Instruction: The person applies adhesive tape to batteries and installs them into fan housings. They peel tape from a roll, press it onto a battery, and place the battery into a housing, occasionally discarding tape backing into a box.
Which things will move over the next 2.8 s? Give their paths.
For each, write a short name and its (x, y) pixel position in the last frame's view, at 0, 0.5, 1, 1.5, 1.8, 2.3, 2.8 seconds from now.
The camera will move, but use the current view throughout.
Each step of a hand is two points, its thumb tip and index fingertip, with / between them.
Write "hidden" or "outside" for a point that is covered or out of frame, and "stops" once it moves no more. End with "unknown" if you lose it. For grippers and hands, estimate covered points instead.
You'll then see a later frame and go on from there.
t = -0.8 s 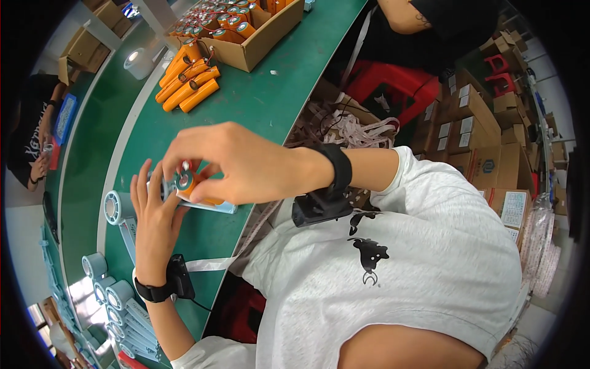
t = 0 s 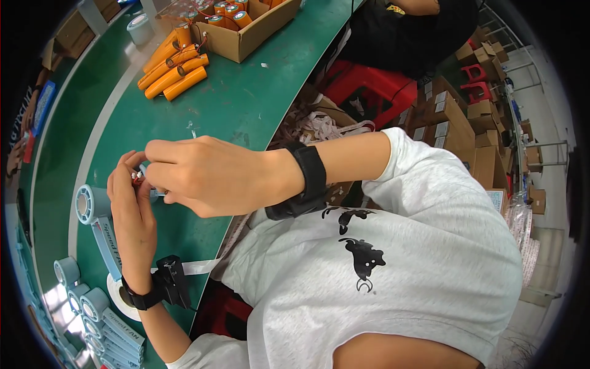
right hand: (174, 198)/(167, 185) (162, 187)/(165, 180) (164, 190)/(154, 191) (184, 192)/(181, 189) (182, 179)/(176, 178) (174, 192)/(170, 182) (175, 191)/(171, 177)

